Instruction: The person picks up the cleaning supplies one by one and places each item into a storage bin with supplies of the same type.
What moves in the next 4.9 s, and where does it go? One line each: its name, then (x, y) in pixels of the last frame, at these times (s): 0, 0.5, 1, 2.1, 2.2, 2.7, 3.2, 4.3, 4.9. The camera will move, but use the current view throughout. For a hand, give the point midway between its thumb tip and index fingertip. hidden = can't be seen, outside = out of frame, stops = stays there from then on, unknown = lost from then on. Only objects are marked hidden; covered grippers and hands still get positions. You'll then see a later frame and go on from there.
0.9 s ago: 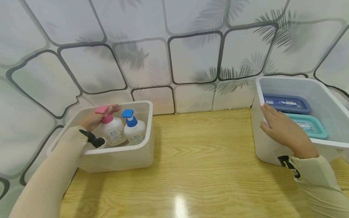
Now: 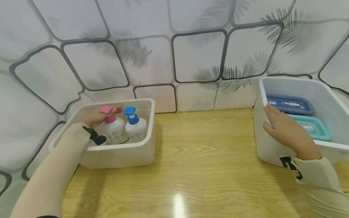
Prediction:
left hand: (120, 108) (120, 110) (118, 113) (109, 100) (108, 98) (108, 92) (113, 88) (139, 84) (156, 97)

